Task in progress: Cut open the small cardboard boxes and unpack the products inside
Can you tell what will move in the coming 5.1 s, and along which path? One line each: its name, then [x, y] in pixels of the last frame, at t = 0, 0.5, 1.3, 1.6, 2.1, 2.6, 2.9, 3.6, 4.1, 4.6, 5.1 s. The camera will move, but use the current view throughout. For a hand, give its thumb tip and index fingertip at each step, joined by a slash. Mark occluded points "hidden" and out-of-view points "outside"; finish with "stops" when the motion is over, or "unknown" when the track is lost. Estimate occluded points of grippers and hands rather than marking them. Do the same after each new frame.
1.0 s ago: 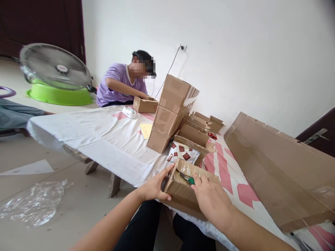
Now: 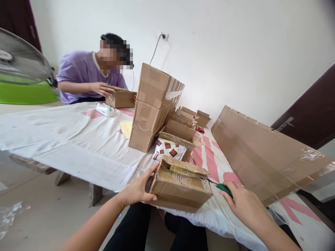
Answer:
green utility knife: [223, 188] [218, 202] hidden hidden hidden [249, 231] stops
right hand: [224, 189]/[223, 188] [221, 202]/[217, 197] [193, 186]/[196, 171] [191, 191]/[195, 171] [202, 186]/[198, 180] [198, 205]/[192, 193] [194, 201]/[193, 191] [176, 172]/[176, 167] [169, 168]/[171, 165] [173, 163]/[170, 161] [208, 199]/[207, 201]

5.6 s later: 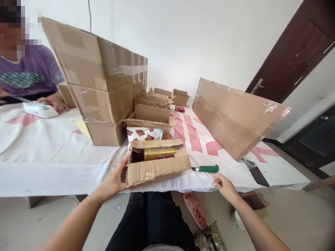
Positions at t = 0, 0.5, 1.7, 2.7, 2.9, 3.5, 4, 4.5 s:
left hand: [139, 180]/[132, 151] [138, 166]/[143, 167] [137, 163]/[141, 144] [140, 160]/[141, 143] [142, 160]/[145, 144] [144, 161]/[149, 154] [143, 171]/[155, 172] [131, 184]/[155, 172]
right hand: [216, 182]/[217, 182] [206, 176]/[204, 177] [145, 153]/[144, 157] [154, 145]/[154, 146] [156, 145]/[156, 146] [200, 148]/[201, 145] [215, 191]/[209, 190] [196, 162]/[194, 161]

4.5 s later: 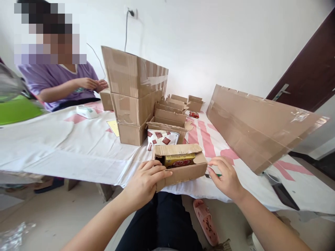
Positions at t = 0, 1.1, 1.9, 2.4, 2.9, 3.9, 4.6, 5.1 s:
small cardboard box with creased flaps: [179, 166] [176, 169] [174, 165] [178, 165] [178, 164] [177, 166] [166, 157] [164, 154]
yellow snack box: [179, 161] [179, 161] [179, 161] [179, 161] [179, 161] [187, 154] [204, 130] [180, 119]
left hand: [150, 180]/[172, 173] [151, 170]/[165, 165] [160, 178]/[168, 155] [159, 177]/[168, 158] [159, 176]/[168, 158] [156, 173]/[164, 148] [165, 143]/[167, 127] [174, 122]/[171, 117]
right hand: [212, 168]/[210, 167] [232, 187]/[231, 187] [184, 174]/[189, 171] [199, 158]/[199, 154] [199, 154]/[196, 148] [197, 158]/[198, 148] [209, 127]/[212, 121] [186, 116]/[186, 114]

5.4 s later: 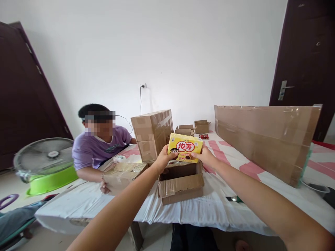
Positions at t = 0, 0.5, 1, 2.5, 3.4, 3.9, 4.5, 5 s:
small cardboard box with creased flaps: [181, 183] [181, 183] [181, 183] [183, 167] [179, 154] stops
yellow snack box: [185, 149] [190, 215] [179, 197] [185, 184] [178, 165] stops
small taped cardboard box: [123, 178] [123, 178] [123, 178] [123, 178] [123, 178] [123, 178] [142, 173] [185, 179]
right hand: [189, 153]/[189, 148] [210, 239]/[200, 211] unknown

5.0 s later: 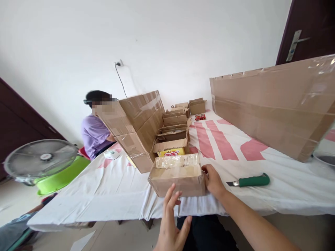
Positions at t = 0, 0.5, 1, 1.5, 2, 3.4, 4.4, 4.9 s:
green utility knife: [251, 181] [251, 181] [251, 181] [245, 168] [172, 177] [215, 165] [224, 211] [224, 211]
small taped cardboard box: [177, 177] [182, 176] [185, 177] [195, 182] [195, 185] [195, 182] stops
left hand: [181, 211]/[173, 192] [159, 186]/[162, 175] [169, 192]/[162, 172] [174, 204]/[169, 174] [177, 208]/[170, 173] [177, 205]/[169, 173] stops
right hand: [203, 172]/[201, 171] [206, 165]/[205, 170] [219, 174]/[217, 171] [248, 168]/[241, 163] [183, 169]/[177, 168] [218, 158]/[213, 162] [220, 159]/[212, 158] [203, 158]/[199, 161]

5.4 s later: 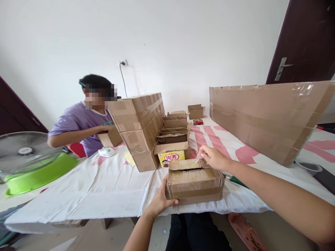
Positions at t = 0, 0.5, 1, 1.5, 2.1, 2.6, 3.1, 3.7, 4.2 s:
strip of clear tape: [199, 158] [197, 156] [195, 161] [194, 156] [196, 154] [201, 155] [239, 169] [260, 202] hidden
right hand: [203, 154]/[199, 155] [199, 155]/[195, 152] [195, 160]/[195, 161] [192, 157]/[195, 155] [194, 154]/[196, 151] [198, 150]/[199, 150] [242, 167]/[243, 168] [262, 206]/[253, 197] [263, 205]/[256, 203]

